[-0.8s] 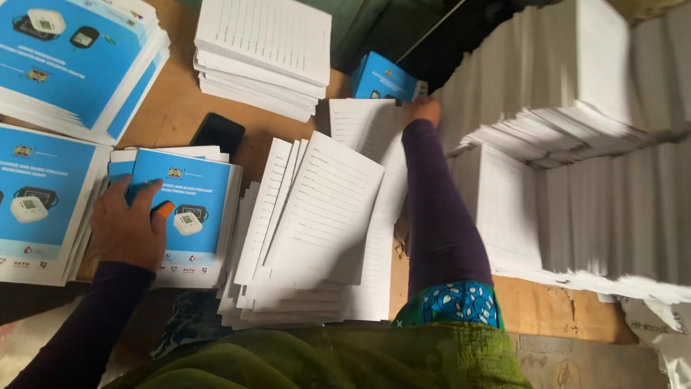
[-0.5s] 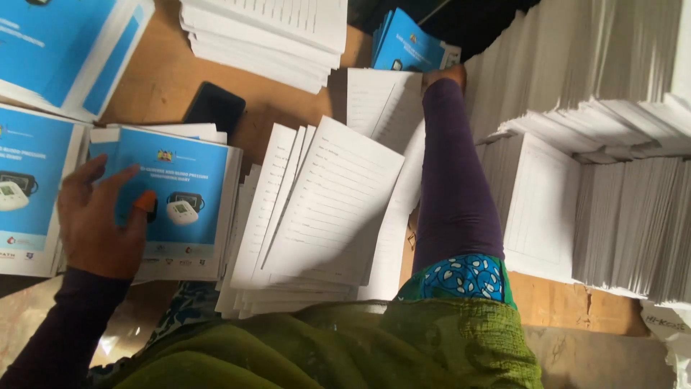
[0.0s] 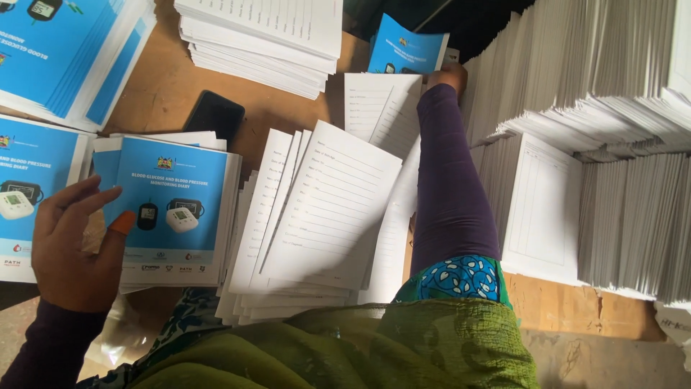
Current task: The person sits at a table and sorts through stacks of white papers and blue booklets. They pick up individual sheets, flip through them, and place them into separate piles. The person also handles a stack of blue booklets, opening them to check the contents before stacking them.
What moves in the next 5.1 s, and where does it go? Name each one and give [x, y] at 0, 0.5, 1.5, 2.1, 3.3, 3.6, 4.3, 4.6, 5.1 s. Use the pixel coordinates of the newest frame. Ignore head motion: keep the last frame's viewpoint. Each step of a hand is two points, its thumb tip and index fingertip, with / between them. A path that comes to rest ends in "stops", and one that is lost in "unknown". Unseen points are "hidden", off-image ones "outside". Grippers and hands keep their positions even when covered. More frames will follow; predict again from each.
blue booklet cover: [408, 50] [514, 10] outside outside [22, 309] [21, 298] outside outside outside
blue booklet cover: hidden hidden hidden outside [152, 342] [156, 342] outside outside [101, 343]
set of white lined pages: [329, 207] [329, 207] [329, 207] [329, 207] [383, 221] [361, 302] [225, 368] [184, 239] [201, 216]
left hand: [126, 215]/[115, 192] [131, 251]/[130, 235] outside/[146, 360] outside [98, 388]/[50, 346] [102, 378]/[73, 341] outside/[57, 363] outside outside
right hand: [431, 72]/[437, 67] [552, 23]/[565, 37] outside [259, 380]/[270, 379] [403, 254]/[422, 256] [386, 365]/[440, 353] outside [140, 355]/[165, 326] [199, 273]/[185, 271]

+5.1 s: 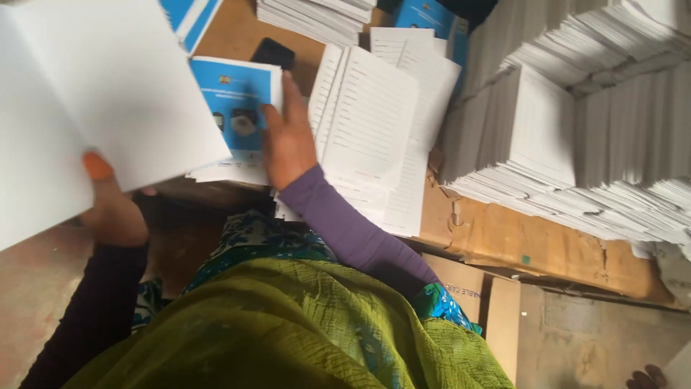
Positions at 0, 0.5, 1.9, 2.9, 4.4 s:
blue booklet cover: [86, 113] [297, 93] [263, 130] [72, 92] [193, 104]
blue booklet cover: [238, 113] [212, 125] [212, 125] hidden hidden
blue booklet cover: hidden [376, 123] hidden [229, 124] hidden
set of white lined pages: [373, 119] [427, 106] [302, 126] [296, 100] hidden
set of white lined pages: hidden hidden [372, 122] [372, 122] [299, 124]
left hand: [99, 158]/[97, 162] [322, 145]/[316, 137] [279, 236]/[236, 130] [29, 180]/[9, 167] [213, 181]/[191, 153]
right hand: [280, 121]/[274, 109] [400, 144]/[412, 146] [304, 164]/[301, 161] [272, 132]/[269, 104] [329, 134]/[365, 100]

